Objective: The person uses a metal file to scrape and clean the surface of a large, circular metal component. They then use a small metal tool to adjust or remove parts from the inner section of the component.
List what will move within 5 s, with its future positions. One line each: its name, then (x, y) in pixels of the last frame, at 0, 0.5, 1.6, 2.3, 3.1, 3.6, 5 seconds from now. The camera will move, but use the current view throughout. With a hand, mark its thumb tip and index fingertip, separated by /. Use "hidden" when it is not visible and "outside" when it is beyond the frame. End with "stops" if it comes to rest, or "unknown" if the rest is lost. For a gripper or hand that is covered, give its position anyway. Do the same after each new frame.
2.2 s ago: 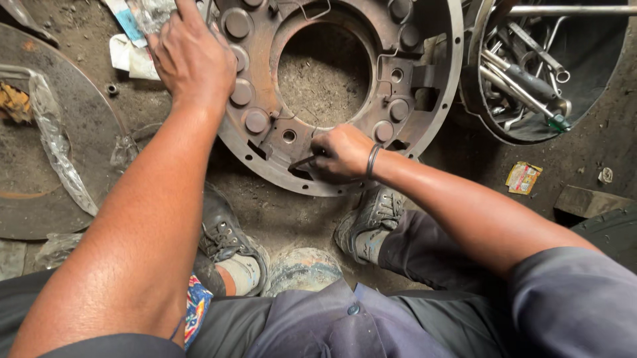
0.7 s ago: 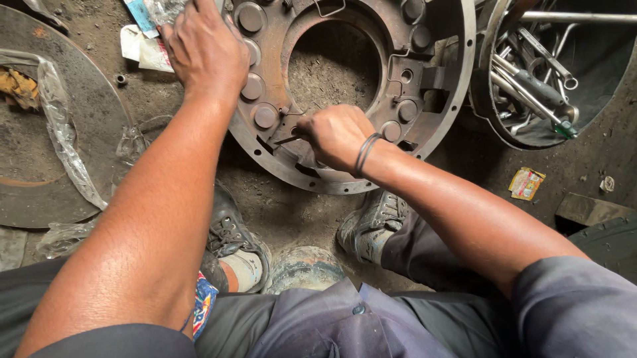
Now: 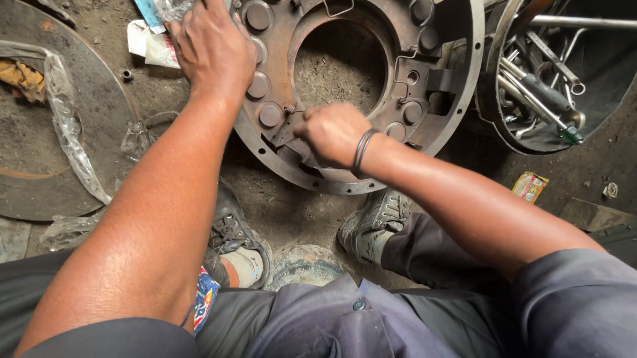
thin metal file: (297, 112) (300, 115) (315, 116) (342, 110) (329, 121) hidden (317, 125)
right hand: (310, 134)/(301, 134) (316, 133)/(315, 131) (323, 119)/(321, 107) (364, 105)/(358, 104) (349, 117)/(334, 114) (342, 109)/(332, 107) (335, 111)/(328, 109)

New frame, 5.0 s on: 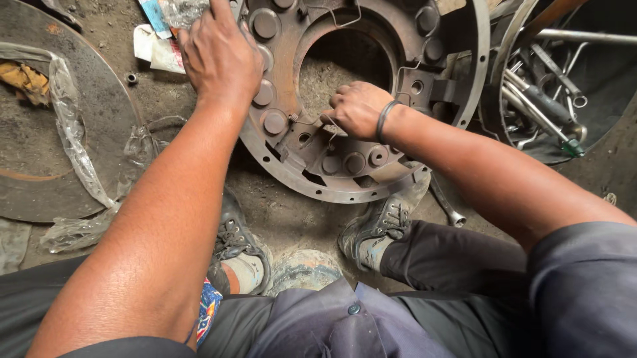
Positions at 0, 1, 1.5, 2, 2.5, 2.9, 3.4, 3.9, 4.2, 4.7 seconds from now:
thin metal file: (320, 126) (334, 122) (331, 131) (333, 135) (337, 128) (335, 134) (323, 115) (335, 136) (334, 138) (329, 107)
left hand: (238, 30)/(219, 4) (236, 31)/outside (235, 29)/outside (237, 30)/outside (237, 28)/outside (235, 29)/outside (235, 26)/outside (236, 25)/outside (237, 22)/outside (237, 24)/outside
right hand: (339, 113)/(332, 110) (345, 124)/(345, 122) (348, 127)/(343, 123) (341, 117)/(349, 115) (354, 113)/(349, 115) (349, 115)/(345, 115) (345, 110)/(338, 111) (344, 116)/(345, 115) (343, 118)/(337, 117) (354, 109)/(341, 108)

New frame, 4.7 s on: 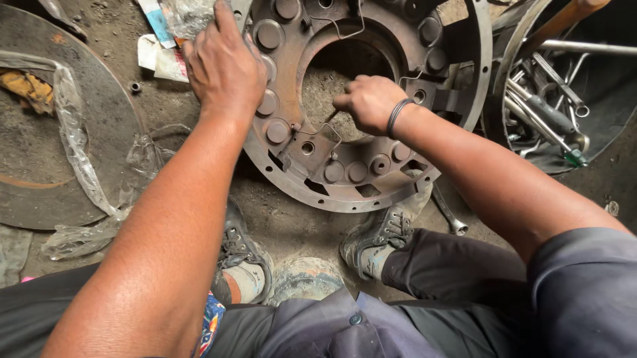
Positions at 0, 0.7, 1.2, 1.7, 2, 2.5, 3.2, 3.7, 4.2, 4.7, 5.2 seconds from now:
large circular metal clutch cover: (354, 86) (338, 81) (337, 88) (342, 82) (343, 87) (333, 83) (333, 84) (342, 89) (343, 107) stops
thin metal file: (331, 116) (346, 127) (365, 135) (357, 136) (346, 136) (329, 136) (309, 152) (305, 112) (302, 124) (299, 135) (286, 105)
left hand: (243, 39)/(216, 2) (233, 30)/(189, 3) (240, 116)/(204, 98) (232, 80)/(200, 48) (237, 53)/(200, 10) (242, 109)/(194, 85) (221, 82)/(192, 30) (224, 65)/(205, 10) (236, 56)/outside stops
right hand: (355, 117)/(343, 117) (362, 135)/(366, 132) (381, 149)/(386, 147) (371, 155)/(374, 153) (351, 155)/(357, 155) (336, 156)/(342, 156) (307, 154)/(311, 153) (340, 114)/(331, 109) (314, 119)/(305, 115) (319, 128)/(308, 126) (311, 111)/(305, 106)

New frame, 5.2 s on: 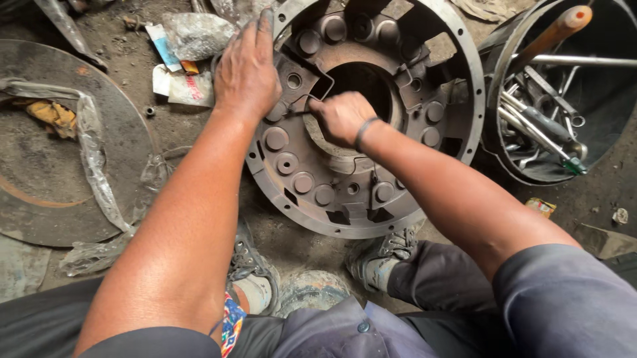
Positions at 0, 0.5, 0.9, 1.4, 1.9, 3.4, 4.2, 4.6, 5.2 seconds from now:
thin metal file: (301, 112) (303, 150) (308, 136) (304, 109) (304, 149) (303, 152) (310, 162) (309, 157) hidden
right hand: (326, 118)/(319, 113) (327, 145)/(320, 138) (328, 135)/(317, 130) (324, 117)/(320, 112) (328, 145)/(319, 138) (323, 149)/(316, 146) (329, 154)/(326, 151) (323, 153)/(320, 149) (324, 136)/(317, 132)

